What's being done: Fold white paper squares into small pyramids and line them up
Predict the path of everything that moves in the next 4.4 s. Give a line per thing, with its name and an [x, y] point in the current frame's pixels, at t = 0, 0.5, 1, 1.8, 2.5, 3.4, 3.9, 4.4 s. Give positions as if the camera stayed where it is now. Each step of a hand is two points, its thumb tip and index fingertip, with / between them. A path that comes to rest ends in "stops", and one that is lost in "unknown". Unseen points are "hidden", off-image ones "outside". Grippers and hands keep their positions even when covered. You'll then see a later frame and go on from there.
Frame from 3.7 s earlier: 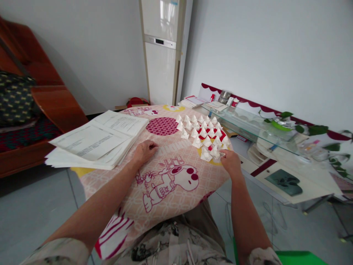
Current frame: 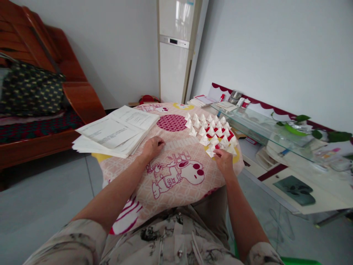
white printed paper sheet: [105, 132] [105, 132] [105, 132] [105, 132] [109, 132] [110, 133] [163, 143] [173, 153]
left hand: [163, 144]/[164, 145] [163, 144]/[164, 145] [163, 144]/[164, 145] [163, 144]/[165, 145] [131, 138]/[127, 134] [122, 133]/[122, 133] [165, 157]/[165, 158] [139, 149]/[149, 143]
right hand: [216, 155]/[211, 153] [225, 152]/[221, 150] [226, 158]/[226, 160] [216, 157]/[215, 162] [197, 160]/[197, 164] [197, 160]/[198, 165] [196, 161]/[196, 161] [195, 166]/[188, 164]

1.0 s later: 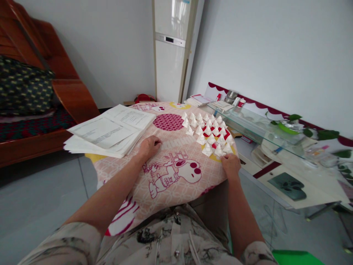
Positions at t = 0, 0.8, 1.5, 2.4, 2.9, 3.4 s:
white printed paper sheet: [98, 131] [98, 131] [103, 132] [104, 133] [160, 143] [170, 152]
left hand: [160, 144]/[161, 144] [160, 144]/[161, 144] [127, 138]/[123, 134] [117, 132]/[117, 133] [162, 157]/[162, 157] [135, 149]/[145, 142]
right hand: [222, 157]/[223, 158] [213, 156]/[212, 160] [194, 159]/[195, 163] [194, 159]/[195, 164] [193, 160]/[193, 160] [192, 165]/[185, 163]

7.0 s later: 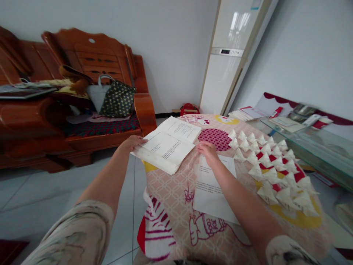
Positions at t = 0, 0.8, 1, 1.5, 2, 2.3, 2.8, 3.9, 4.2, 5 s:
white printed paper sheet: [215, 188] [215, 188] [215, 188] [215, 188] [215, 188] [215, 188] [219, 181] [218, 185] [217, 181] [215, 181]
open book with loose pages: [170, 143] [170, 144] [170, 144] [174, 140] [177, 139] stops

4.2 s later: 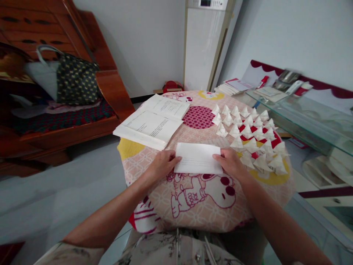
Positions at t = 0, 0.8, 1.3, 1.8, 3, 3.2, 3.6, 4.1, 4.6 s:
left hand: [180, 157]/[175, 164] [188, 171]/[195, 160] [192, 176]/[195, 158] [192, 174]/[194, 155] stops
right hand: [214, 156]/[216, 161] [211, 153]/[216, 160] [214, 152]/[215, 157] [215, 152]/[215, 157] stops

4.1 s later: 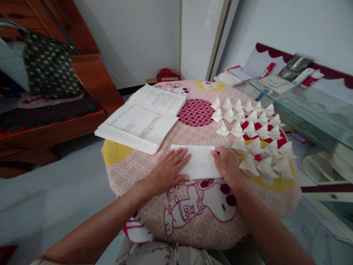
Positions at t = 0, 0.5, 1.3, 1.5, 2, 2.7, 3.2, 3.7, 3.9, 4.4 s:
right hand: [214, 152]/[215, 155] [214, 152]/[215, 155] [213, 151]/[215, 154] [214, 150]/[216, 152] [214, 148]/[216, 151] [214, 147]/[216, 149] [215, 147]/[216, 149] [207, 155]/[206, 157] [202, 170]/[202, 173] [202, 173]/[200, 176]

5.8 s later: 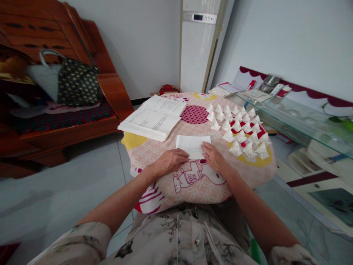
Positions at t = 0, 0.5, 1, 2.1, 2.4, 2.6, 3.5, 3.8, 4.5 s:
white printed paper sheet: [193, 147] [193, 147] [194, 145] [192, 141] [192, 142] [195, 141] [200, 141] [200, 141] [196, 141]
left hand: [184, 161]/[189, 162] [171, 157]/[176, 159] [193, 157]/[191, 158] [190, 149]/[189, 151] [191, 150]/[190, 152] [186, 148]/[187, 149] [187, 143]/[188, 145] [187, 142]/[188, 144] [187, 140]/[183, 140]
right hand: [204, 154]/[199, 146] [203, 154]/[199, 147] [199, 157]/[196, 157] [214, 147]/[211, 146] [205, 150]/[200, 151] [211, 148]/[205, 149] [217, 145]/[219, 135] [216, 146]/[217, 136] [220, 145]/[218, 137]

